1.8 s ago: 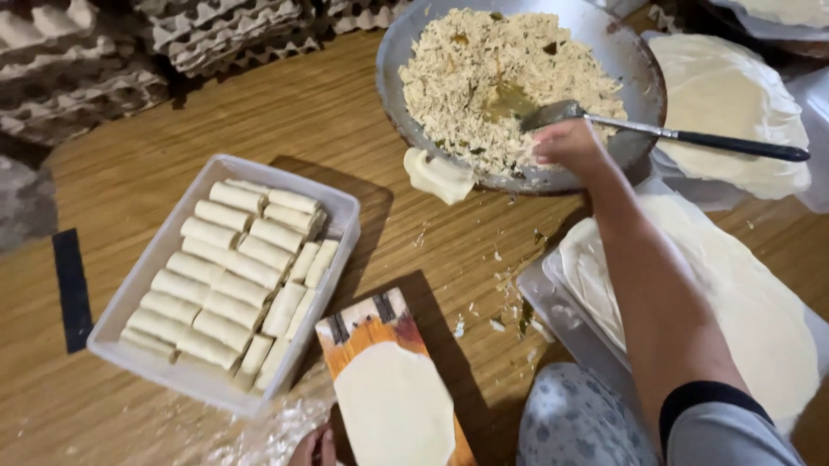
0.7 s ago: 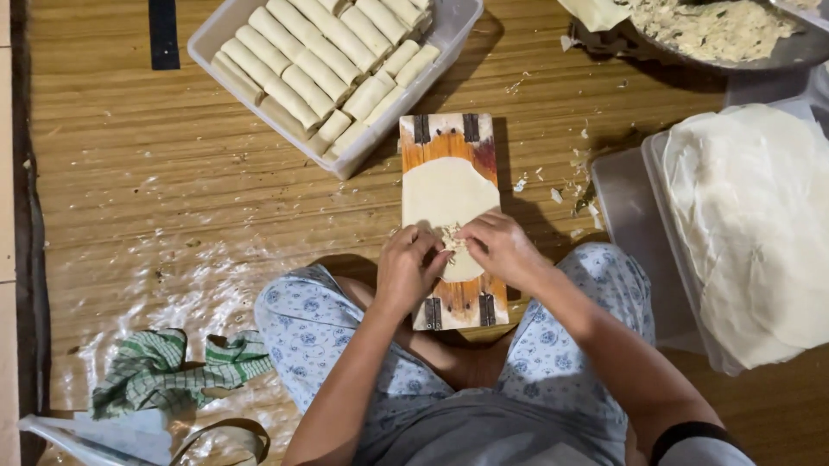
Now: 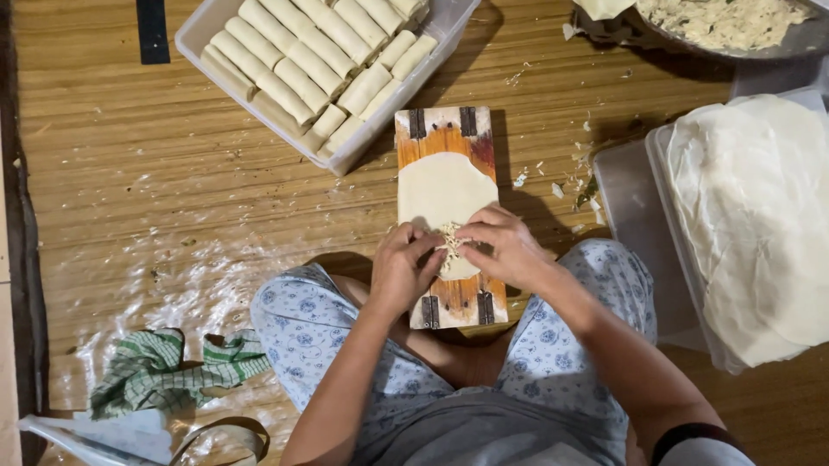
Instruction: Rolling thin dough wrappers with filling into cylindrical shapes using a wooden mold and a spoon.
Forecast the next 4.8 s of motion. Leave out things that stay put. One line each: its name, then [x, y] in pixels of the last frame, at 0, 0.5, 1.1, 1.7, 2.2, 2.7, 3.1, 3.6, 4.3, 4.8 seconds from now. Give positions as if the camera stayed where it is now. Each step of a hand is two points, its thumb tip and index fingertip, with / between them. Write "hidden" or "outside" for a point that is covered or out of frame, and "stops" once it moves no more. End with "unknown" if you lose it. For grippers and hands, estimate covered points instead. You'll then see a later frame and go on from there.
portion of shredded filling: [449, 242] [449, 238] [456, 239] [454, 239] [453, 245] [459, 249] [460, 256] [463, 254] hidden hidden
left hand: [445, 255]/[443, 246] [438, 255]/[439, 251] [450, 259]/[446, 260] [442, 264]/[440, 225] [441, 266]/[439, 233] [443, 266]/[434, 247] [459, 285]/[461, 287] [456, 274]/[450, 259] [443, 242]/[434, 232] [496, 288]/[475, 236]
right hand: [463, 245]/[460, 240] [443, 266]/[460, 259] [501, 242]/[498, 243] [458, 264]/[447, 216] [461, 262]/[454, 229] [475, 259]/[469, 244] [486, 275]/[485, 271] [479, 272]/[474, 269] [474, 240]/[475, 224] [479, 235]/[474, 228]

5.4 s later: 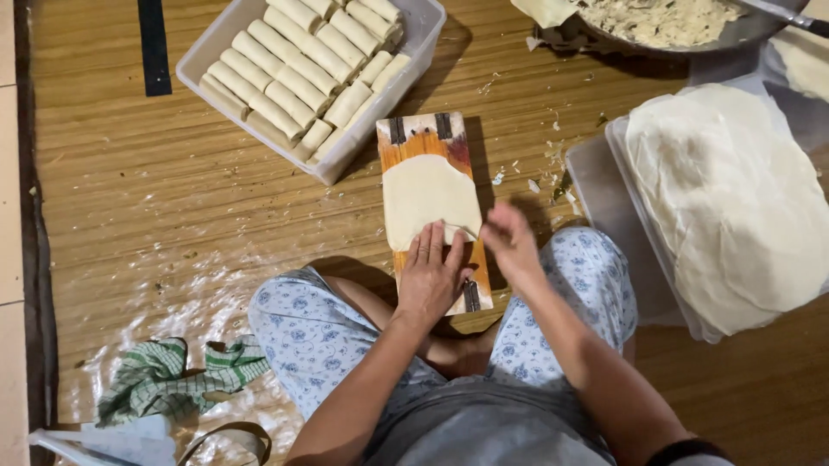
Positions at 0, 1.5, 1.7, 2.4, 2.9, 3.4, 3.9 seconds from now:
thin round dough wrapper: [431, 205] [420, 212] [419, 208] [411, 195] [412, 199] [411, 201] [427, 203]
left hand: [472, 267]/[461, 229] [449, 266]/[432, 227] [417, 260]/[372, 248] [411, 247]/[409, 240] [420, 244]/[417, 235] [437, 245]/[418, 225] [443, 240]/[425, 217]
right hand: [482, 231]/[493, 211] [481, 252]/[484, 232] [426, 250]/[422, 244] [398, 217]/[405, 193] [406, 202]/[412, 171] [413, 202]/[416, 189] [458, 227]/[457, 221]

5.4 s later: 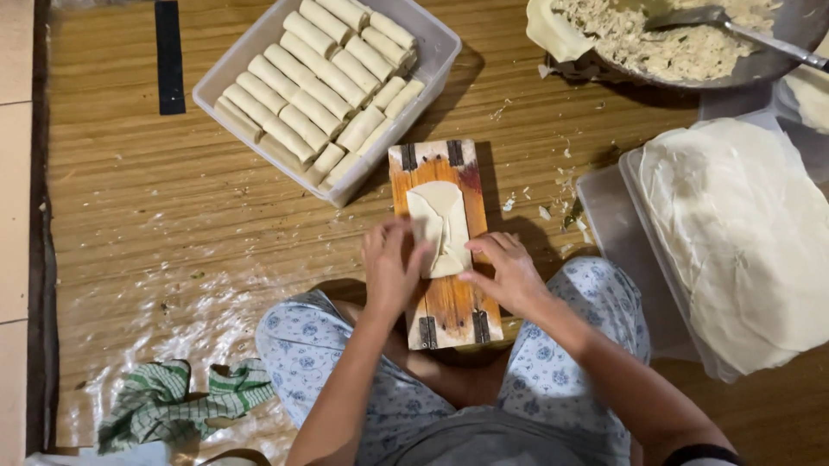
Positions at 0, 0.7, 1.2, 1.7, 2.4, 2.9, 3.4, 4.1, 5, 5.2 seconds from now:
thin round dough wrapper: [439, 230] [436, 219] [434, 210] [434, 207] [430, 186] [431, 162] [435, 257] [444, 280] [310, 48] [309, 52]
left hand: [432, 243]/[415, 228] [433, 253]/[434, 227] [425, 230]/[418, 224] [429, 228]/[425, 204] [421, 196]/[417, 178] [416, 173]/[418, 143] [418, 255]/[422, 248] [438, 297]/[429, 271] [304, 45]/[310, 54] [304, 45]/[304, 56]
right hand: [462, 272]/[467, 249] [456, 233]/[451, 222] [455, 224]/[458, 220] [456, 223]/[456, 198] [443, 205]/[446, 181] [434, 188]/[434, 156] [455, 262]/[458, 256] [449, 294]/[446, 268] [496, 219]/[503, 187] [494, 211]/[498, 183]

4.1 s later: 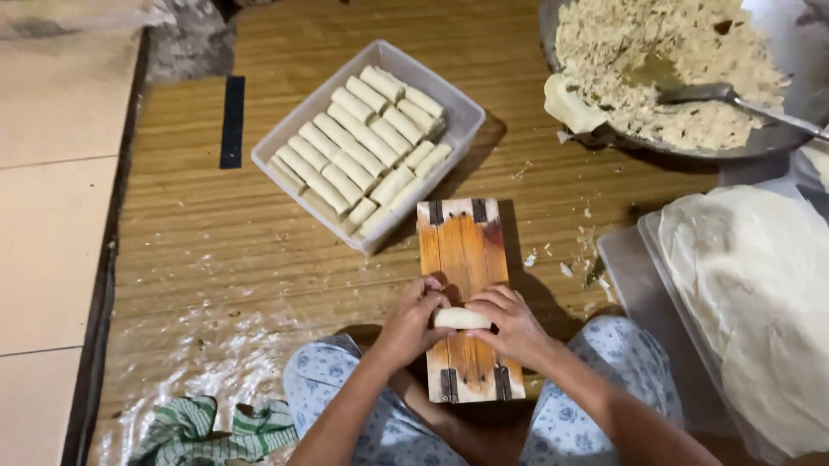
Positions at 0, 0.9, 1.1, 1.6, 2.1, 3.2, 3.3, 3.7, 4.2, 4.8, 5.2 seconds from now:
thin round dough wrapper: [461, 318] [352, 101] [351, 103] [341, 100] stops
thin round dough wrapper: hidden hidden hidden hidden hidden [805, 325] [804, 325] [784, 314] [805, 317] outside outside
left hand: [454, 335]/[447, 309] [347, 99]/[351, 106] [347, 97]/[347, 106] [342, 105]/[344, 106] [633, 210]/[649, 200] [755, 396]/[770, 355] [755, 396]/[771, 355] [752, 397]/[770, 356] [751, 392]/[768, 351] [745, 388]/[769, 352] outside
right hand: [466, 332]/[464, 307] [514, 262]/[522, 232] [513, 254]/[517, 227] [509, 251]/[513, 228] [673, 297]/[668, 288] [767, 316]/[783, 316] [771, 310]/[784, 305] [805, 311]/[801, 305] outside outside outside

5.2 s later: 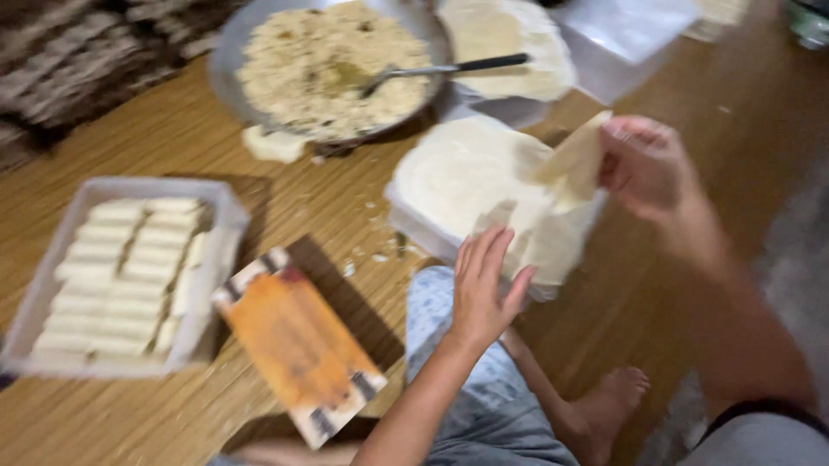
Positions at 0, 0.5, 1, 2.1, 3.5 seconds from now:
thin round dough wrapper: [573, 166] [302, 279] [328, 391] [316, 380] [276, 317]
left hand: [532, 270]/[508, 233] [244, 368]/[237, 356] [245, 413]/[265, 409] [208, 454]/[212, 447] [237, 393]/[228, 373]
right hand: [610, 134]/[605, 129] [288, 307]/[272, 289] [285, 350]/[273, 382] [290, 396]/[269, 389] [289, 346]/[283, 346]

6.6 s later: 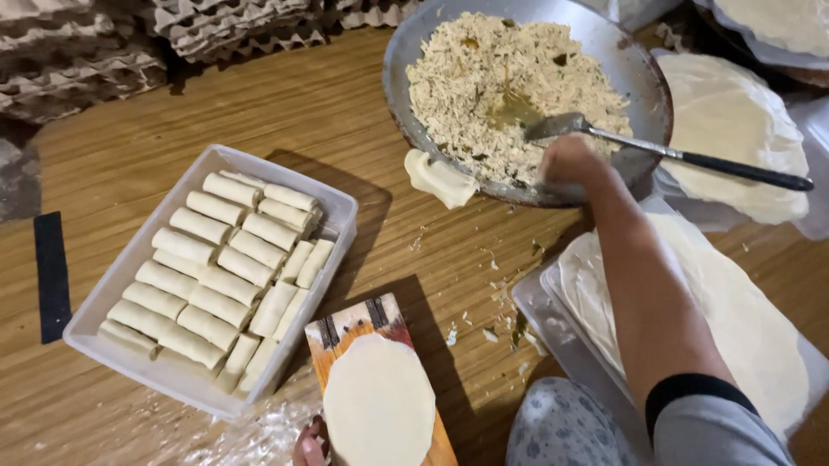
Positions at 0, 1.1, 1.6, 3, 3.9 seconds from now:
portion of shredded filling: [545, 168] outside outside outside outside
left hand: [304, 444]/[318, 428] outside outside outside outside
right hand: [560, 173]/[554, 172] outside outside outside outside

